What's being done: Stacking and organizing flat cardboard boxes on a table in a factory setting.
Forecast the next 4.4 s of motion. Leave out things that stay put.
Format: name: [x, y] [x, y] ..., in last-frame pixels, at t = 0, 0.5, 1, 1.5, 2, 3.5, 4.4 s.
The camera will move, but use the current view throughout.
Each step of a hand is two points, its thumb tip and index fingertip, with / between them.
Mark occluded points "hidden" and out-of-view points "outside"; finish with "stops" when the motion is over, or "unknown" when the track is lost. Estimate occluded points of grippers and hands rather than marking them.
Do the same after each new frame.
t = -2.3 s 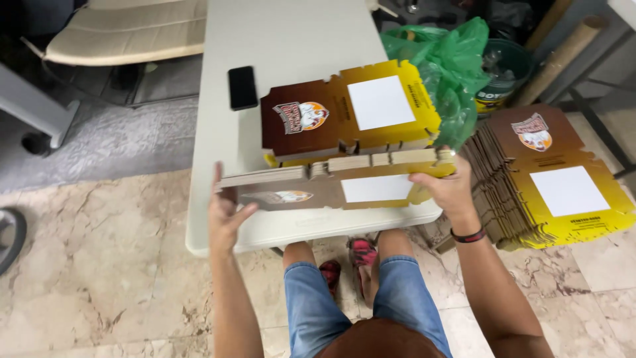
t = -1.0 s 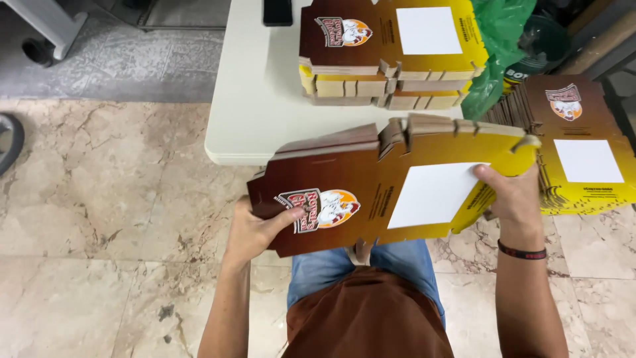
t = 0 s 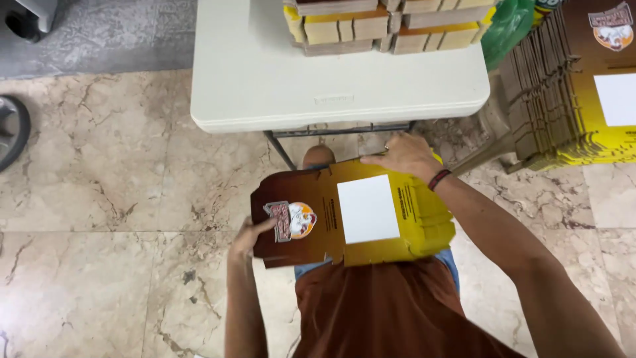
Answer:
left hand: [267, 224]/[262, 217] [268, 219]/[236, 199] [318, 168]/[324, 187] [313, 166]/[316, 185] [294, 173]/[300, 197] [299, 176]/[305, 197] [300, 175]/[305, 199]
right hand: [360, 161]/[392, 161] [338, 172]/[373, 165] [335, 185]/[362, 171] [345, 175]/[358, 164] [397, 211]/[389, 203] [394, 201]/[384, 185] [390, 206]/[380, 182]

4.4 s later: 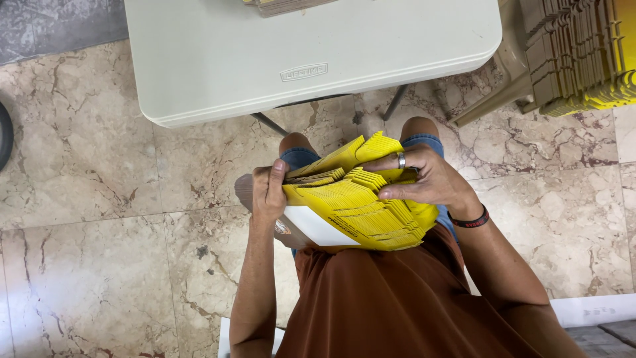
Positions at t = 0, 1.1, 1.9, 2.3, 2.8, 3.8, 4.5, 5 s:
right hand: [382, 194]/[368, 168] [372, 197]/[363, 165] [361, 204]/[352, 170] [363, 197]/[352, 170] [367, 182]/[343, 175] [354, 197]/[345, 174] [345, 209]/[335, 178] [346, 203]/[335, 176]

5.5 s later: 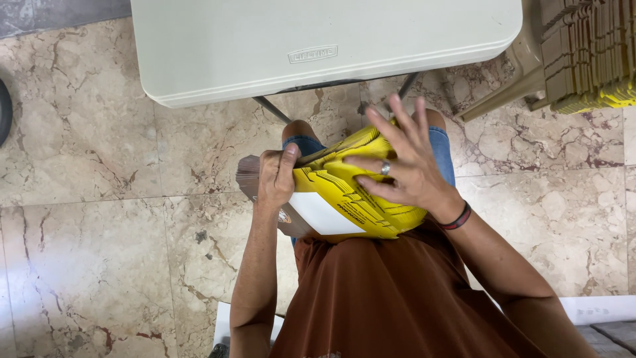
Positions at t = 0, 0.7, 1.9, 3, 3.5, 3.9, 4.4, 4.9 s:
bundle of flat brown-and-yellow boxes: [333, 189] [332, 189] [365, 177] [373, 170] [376, 175] [381, 175] [379, 182] outside
left hand: [289, 148]/[296, 175] [290, 148]/[301, 171] [412, 90]/[389, 113] [247, 123]/[232, 118] [290, 154]/[280, 153] [309, 152]/[293, 149] [293, 170]/[287, 156] outside
right hand: [354, 180]/[345, 163] [350, 200]/[343, 168] [445, 154]/[437, 142] outside outside [463, 146]/[456, 159] [454, 162]/[464, 168] outside

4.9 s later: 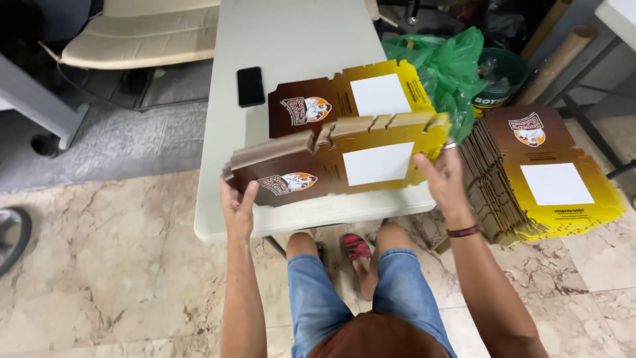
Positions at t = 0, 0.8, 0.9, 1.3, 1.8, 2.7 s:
bundle of flat brown-and-yellow boxes: [336, 161] [334, 158] [333, 157] [340, 122] [342, 98] [346, 103]
left hand: [255, 180]/[233, 161] [260, 185]/[237, 166] [261, 187]/[245, 172] [263, 153]/[248, 136] [271, 106]/[256, 98] [288, 152]/[269, 139]
right hand: [416, 152]/[426, 129] [427, 151]/[428, 131] [424, 151]/[425, 135] [429, 91]/[429, 105] [418, 65]/[418, 72] [425, 131]/[438, 129]

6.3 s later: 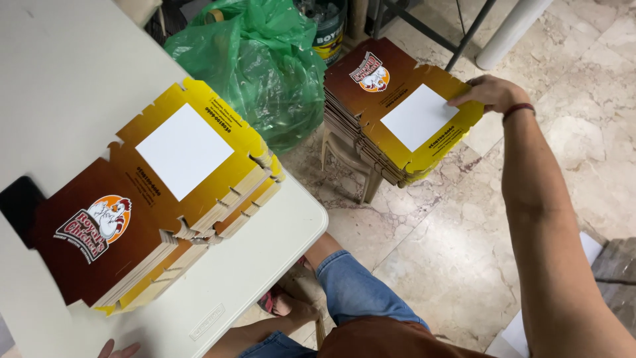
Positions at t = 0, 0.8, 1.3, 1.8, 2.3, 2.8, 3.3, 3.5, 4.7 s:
bundle of flat brown-and-yellow boxes: [402, 104] [300, 191] [170, 302] [180, 289] [182, 274] [193, 266] [174, 287] [175, 281] outside

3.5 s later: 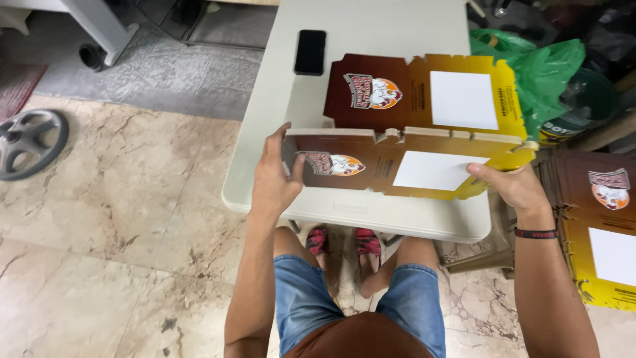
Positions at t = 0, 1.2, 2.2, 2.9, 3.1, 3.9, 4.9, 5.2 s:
bundle of flat brown-and-yellow boxes: [399, 164] [337, 289] [342, 321] [356, 322] stops
left hand: [301, 158]/[288, 125] [279, 286]/[277, 277] [277, 274]/[260, 256] [322, 251]/[327, 276] [319, 259]/[318, 286] [307, 262]/[310, 291] stops
right hand: [472, 168]/[476, 145] [377, 263]/[385, 240] [360, 276]/[386, 283] [336, 286]/[358, 284] [344, 287]/[363, 281] [389, 322]/[381, 315] [381, 323]/[376, 299] [383, 315]/[376, 289]

